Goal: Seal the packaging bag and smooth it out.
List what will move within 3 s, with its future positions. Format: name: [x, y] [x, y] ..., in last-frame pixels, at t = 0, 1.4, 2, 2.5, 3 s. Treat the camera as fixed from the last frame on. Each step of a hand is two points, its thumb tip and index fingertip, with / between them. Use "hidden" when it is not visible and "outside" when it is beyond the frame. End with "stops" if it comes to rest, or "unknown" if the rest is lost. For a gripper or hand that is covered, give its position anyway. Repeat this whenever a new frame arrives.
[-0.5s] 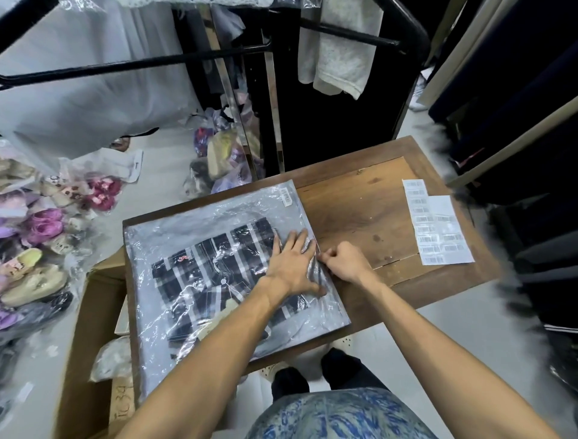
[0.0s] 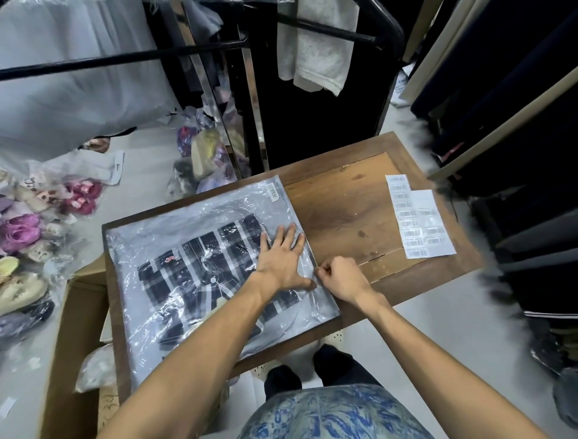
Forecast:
plastic bag with plaid shirt: [215, 281] [230, 263] [246, 269] [293, 268] [294, 262]
left hand: [318, 284]/[301, 230] [277, 223]/[280, 206] [257, 217]/[258, 205] [260, 237]/[245, 220] [284, 266]/[264, 237]
right hand: [319, 270]/[321, 281] [285, 268]/[292, 268] [267, 280]/[270, 273] [299, 255]/[298, 235] [312, 249]/[314, 224]

